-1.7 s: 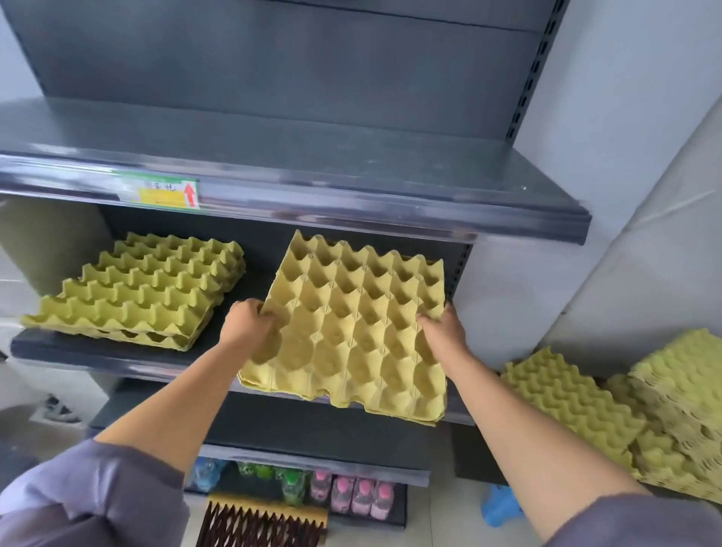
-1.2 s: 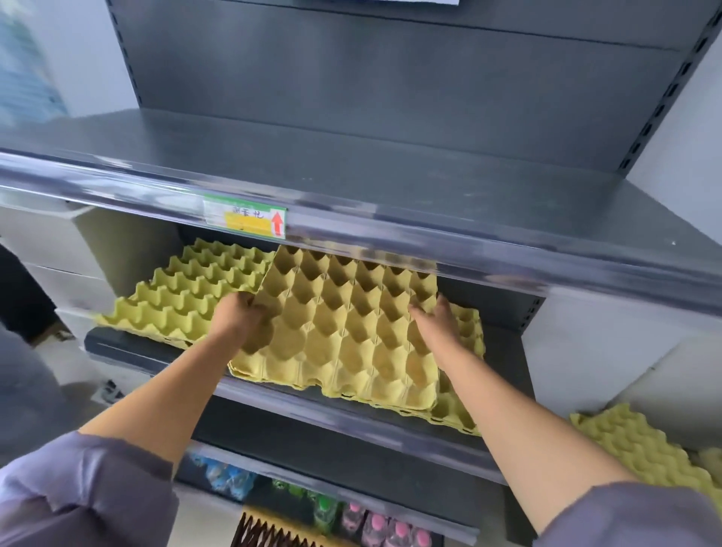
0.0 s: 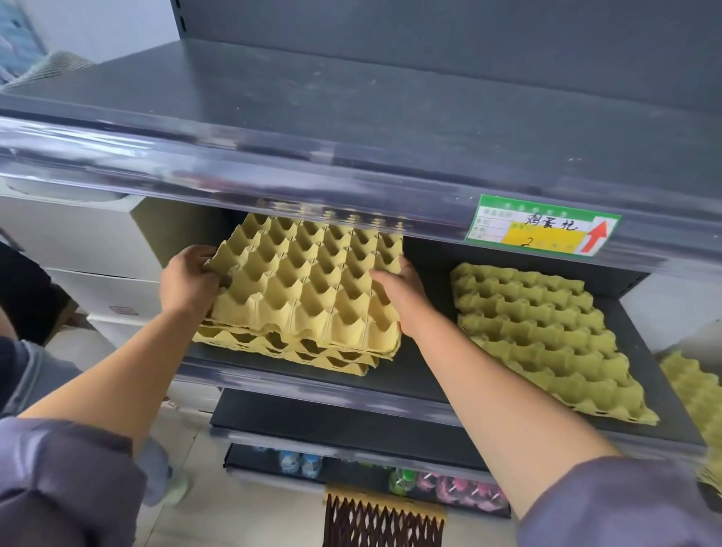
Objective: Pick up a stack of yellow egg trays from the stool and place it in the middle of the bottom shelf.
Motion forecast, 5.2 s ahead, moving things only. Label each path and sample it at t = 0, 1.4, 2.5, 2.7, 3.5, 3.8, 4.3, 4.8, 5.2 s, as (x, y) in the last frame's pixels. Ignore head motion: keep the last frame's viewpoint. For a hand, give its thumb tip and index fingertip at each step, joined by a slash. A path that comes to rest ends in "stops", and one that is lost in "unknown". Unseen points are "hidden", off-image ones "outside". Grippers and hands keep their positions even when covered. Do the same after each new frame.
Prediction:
stack of yellow egg trays: (307, 284) (287, 285) outside stops
stack of yellow egg trays: (699, 406) (699, 406) (699, 406) (699, 406) (699, 406) (699, 406) (704, 424) (711, 421) (711, 424)
left hand: (218, 282)/(218, 251) (208, 291)/(202, 271) (688, 406)/(675, 390) outside outside outside/(716, 389) (650, 397)/(638, 379) (663, 389)/(656, 374) (670, 401)/(654, 379)
right hand: (371, 269)/(398, 254) (363, 299)/(384, 280) outside outside outside outside outside outside outside

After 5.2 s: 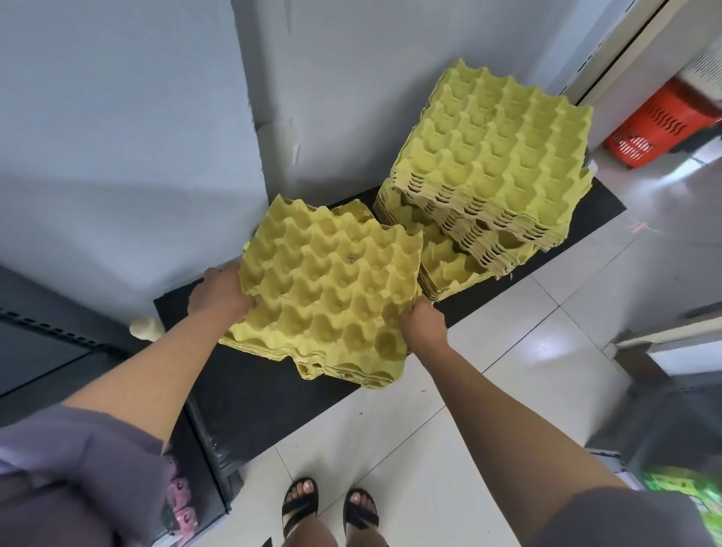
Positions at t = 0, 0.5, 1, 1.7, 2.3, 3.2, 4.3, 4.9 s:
stack of yellow egg trays: (327, 288) (323, 268) (317, 234) (244, 329) hidden hidden hidden hidden
left hand: (259, 297)/(239, 269) (239, 268)/(218, 238) (172, 223)/(164, 244) unknown
right hand: (412, 314)/(412, 310) (419, 296)/(421, 288) (450, 264)/(447, 250) (605, 371)/(564, 264) unknown

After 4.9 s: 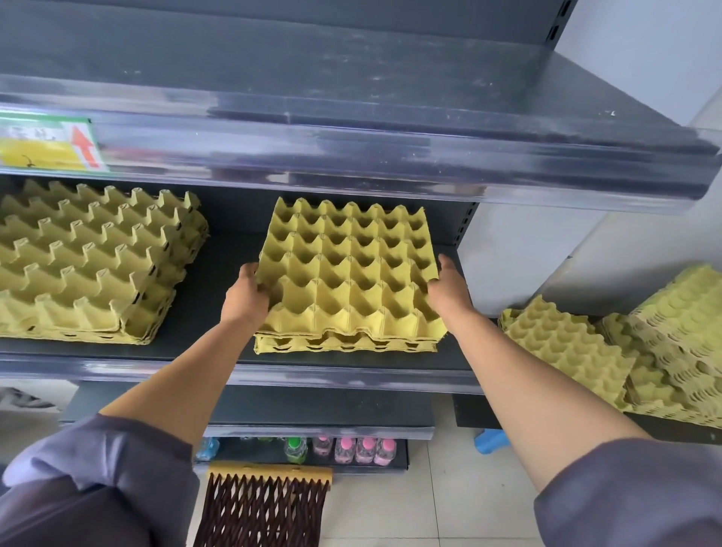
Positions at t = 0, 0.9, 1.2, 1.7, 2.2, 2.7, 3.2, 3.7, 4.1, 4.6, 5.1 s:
stack of yellow egg trays: (350, 271) (344, 262) (341, 273) (345, 278) (374, 289) (412, 282) (377, 279) (339, 266) (343, 273) (341, 288) (340, 284)
left hand: (261, 286)/(256, 264) (265, 268)/(256, 262) (262, 285)/(252, 279) (256, 281)/(249, 276) (276, 261)/(270, 259) (354, 306)/(325, 293) (342, 326)/(296, 296) (282, 299)/(266, 280) (275, 296)/(260, 279) (277, 303)/(256, 281) (309, 292)/(307, 272)
right hand: (439, 282)/(443, 255) (432, 282)/(434, 256) (419, 289)/(420, 268) (428, 293)/(434, 277) (465, 308)/(462, 307) (470, 339)/(481, 335) (419, 336)/(427, 346) (442, 307)/(436, 319) (428, 317)/(441, 306) (424, 338)/(423, 306) (429, 326)/(433, 300)

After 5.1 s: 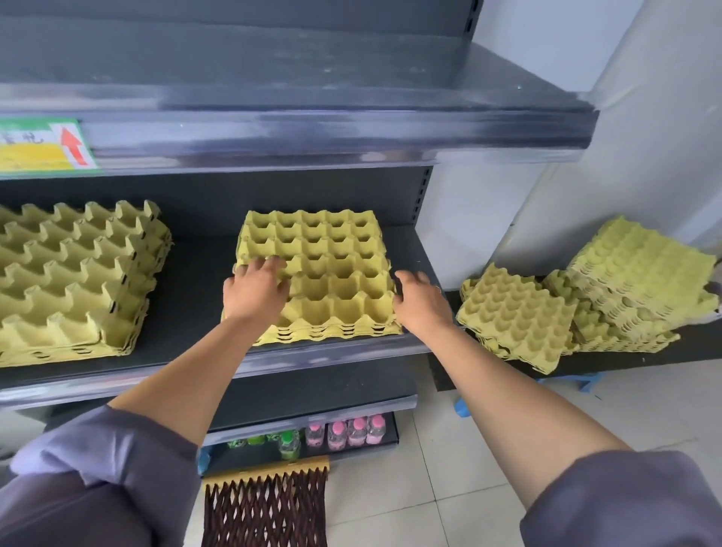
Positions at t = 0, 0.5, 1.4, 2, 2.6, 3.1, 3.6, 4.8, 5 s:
stack of pale yellow egg trays: (517, 316) (517, 316) (517, 316) (517, 314) (529, 304) (559, 255) (607, 240) (371, 259) (341, 251)
left hand: (286, 277)/(280, 260) (449, 265)/(440, 266) (503, 295)/(499, 287) (475, 309)/(461, 301) (488, 298)/(480, 292) (502, 251)/(491, 241) (539, 240)/(526, 234) (279, 266)/(257, 258) (259, 255)/(233, 259)
right hand: (398, 292)/(398, 270) (532, 286)/(532, 277) (573, 327)/(573, 329) (564, 343)/(563, 345) (583, 326)/(581, 327) (630, 279)/(620, 277) (688, 259)/(677, 244) (448, 254)/(456, 238) (415, 242)/(423, 226)

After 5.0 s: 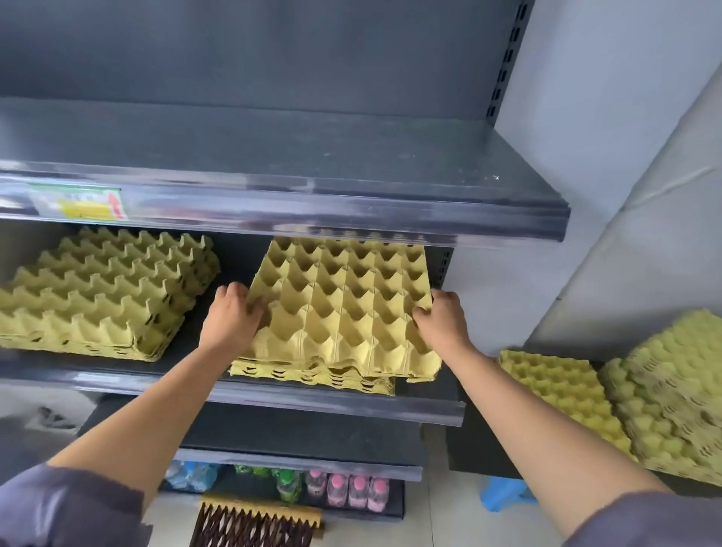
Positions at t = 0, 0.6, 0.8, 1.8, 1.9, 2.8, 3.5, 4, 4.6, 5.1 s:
stack of pale yellow egg trays: (342, 305) (322, 309) (319, 306) (317, 298) (322, 299) (316, 365) stops
left hand: (265, 297)/(245, 297) (245, 309)/(231, 298) (242, 298)/(228, 286) (217, 304)/(225, 283) (224, 305)/(231, 284) (340, 302)/(339, 295) (588, 349)/(579, 341) (586, 342)/(581, 340) (549, 405)/(546, 391) (512, 415)/(523, 400)
right hand: (417, 307)/(431, 292) (386, 307)/(398, 297) (388, 305)/(401, 289) (389, 312)/(393, 283) (393, 315)/(397, 285) (465, 331)/(467, 311) (710, 394)/(697, 380) (672, 380)/(660, 373) (624, 424)/(616, 410) (607, 432)/(596, 415)

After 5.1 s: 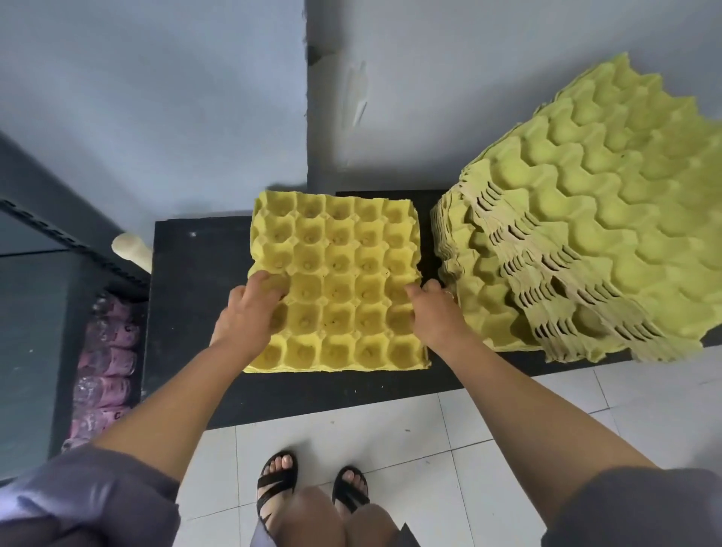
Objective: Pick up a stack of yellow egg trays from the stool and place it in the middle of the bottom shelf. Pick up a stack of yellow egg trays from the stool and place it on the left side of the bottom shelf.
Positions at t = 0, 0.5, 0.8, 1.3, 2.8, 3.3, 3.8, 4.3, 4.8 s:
stack of bright yellow egg trays: (336, 282) (333, 287) (334, 289) (305, 205) hidden hidden hidden hidden hidden
left hand: (258, 319)/(285, 287) (260, 318)/(245, 299) (265, 319)/(247, 296) (168, 259)/(131, 204) unknown
right hand: (415, 312)/(408, 285) (410, 310)/(420, 282) (410, 307)/(422, 288) (426, 275)/(454, 233) unknown

